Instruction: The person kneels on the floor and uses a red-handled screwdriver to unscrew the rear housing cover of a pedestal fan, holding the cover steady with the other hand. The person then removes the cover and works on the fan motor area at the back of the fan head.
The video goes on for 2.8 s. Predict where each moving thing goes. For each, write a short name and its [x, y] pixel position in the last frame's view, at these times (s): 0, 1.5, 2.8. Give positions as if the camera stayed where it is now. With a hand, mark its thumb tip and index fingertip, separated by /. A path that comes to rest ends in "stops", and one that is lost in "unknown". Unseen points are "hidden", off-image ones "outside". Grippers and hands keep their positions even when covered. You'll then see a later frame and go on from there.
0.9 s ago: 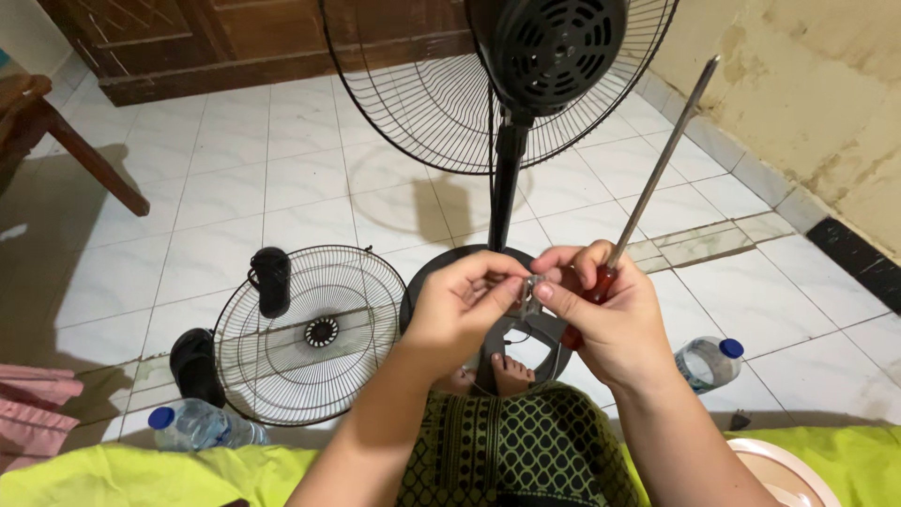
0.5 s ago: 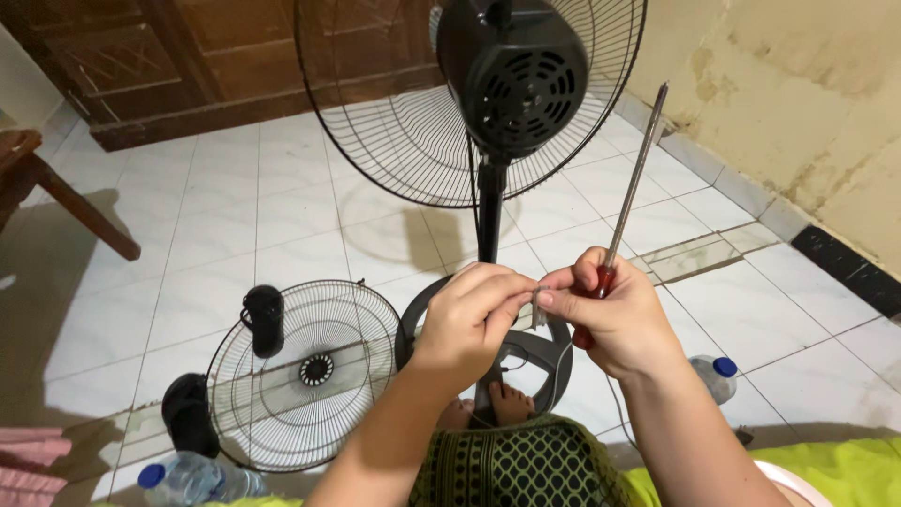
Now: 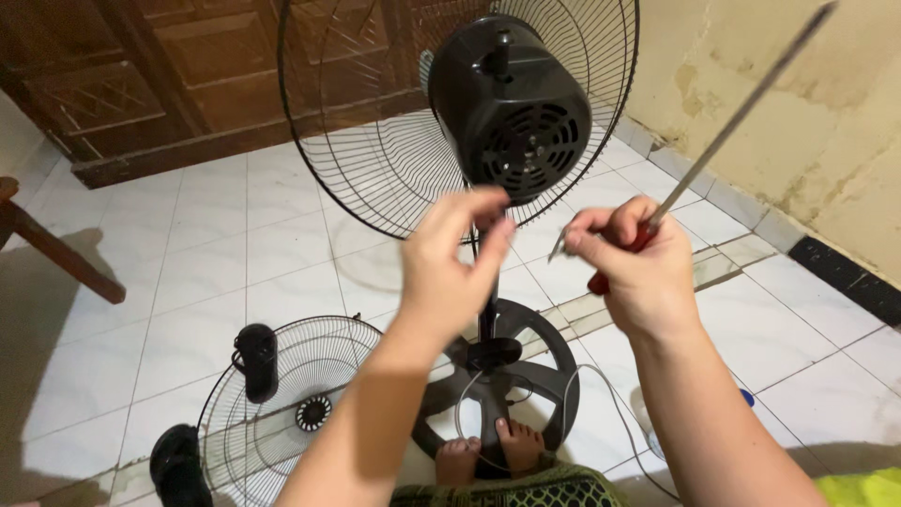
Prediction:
red-handled screwdriver: [697, 166] [645, 116] [665, 103]
small metal bracket with screw: [559, 245] [545, 160] [537, 155]
left hand: [510, 227]/[500, 197] [535, 161]/[521, 94] [548, 151]/[531, 150]
right hand: [578, 235]/[623, 235] [555, 151]/[601, 156] [552, 155]/[591, 168]

